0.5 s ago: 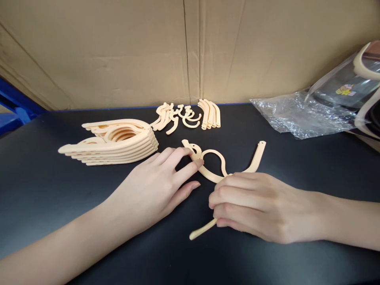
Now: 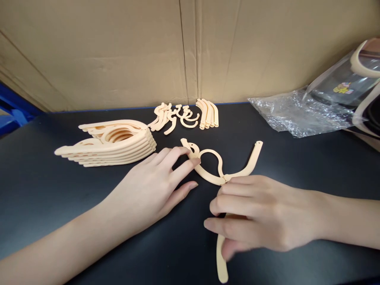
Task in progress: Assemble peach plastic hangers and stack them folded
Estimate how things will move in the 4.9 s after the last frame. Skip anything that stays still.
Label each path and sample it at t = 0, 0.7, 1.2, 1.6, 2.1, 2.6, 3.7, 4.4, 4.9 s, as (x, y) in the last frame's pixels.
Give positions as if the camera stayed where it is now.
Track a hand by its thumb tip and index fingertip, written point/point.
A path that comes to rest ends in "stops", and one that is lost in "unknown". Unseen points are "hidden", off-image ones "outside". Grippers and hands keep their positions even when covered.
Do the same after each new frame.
peach folding hanger body with hook: (222, 173) (222, 173) (217, 176) (210, 179) (207, 179) (192, 192) (193, 187) (188, 193) (185, 181)
curved peach hanger arm piece: (221, 239) (215, 220) (216, 212) (222, 195) (233, 162) (227, 143) (217, 152) (219, 153) (213, 155)
left hand: (192, 180)/(198, 162) (192, 179)/(198, 161) (192, 179)/(196, 163) (194, 180)/(190, 165) (195, 182)/(191, 164) (189, 176)/(187, 168) (201, 197)/(198, 183) (171, 176)/(184, 178) (184, 188)/(196, 185)
right hand: (218, 248)/(215, 228) (216, 233)/(217, 226) (219, 227)/(215, 218) (224, 207)/(222, 205) (232, 160)/(230, 164) (232, 148)/(224, 142) (228, 141)/(222, 144) (228, 158)/(217, 154) (225, 164)/(212, 157)

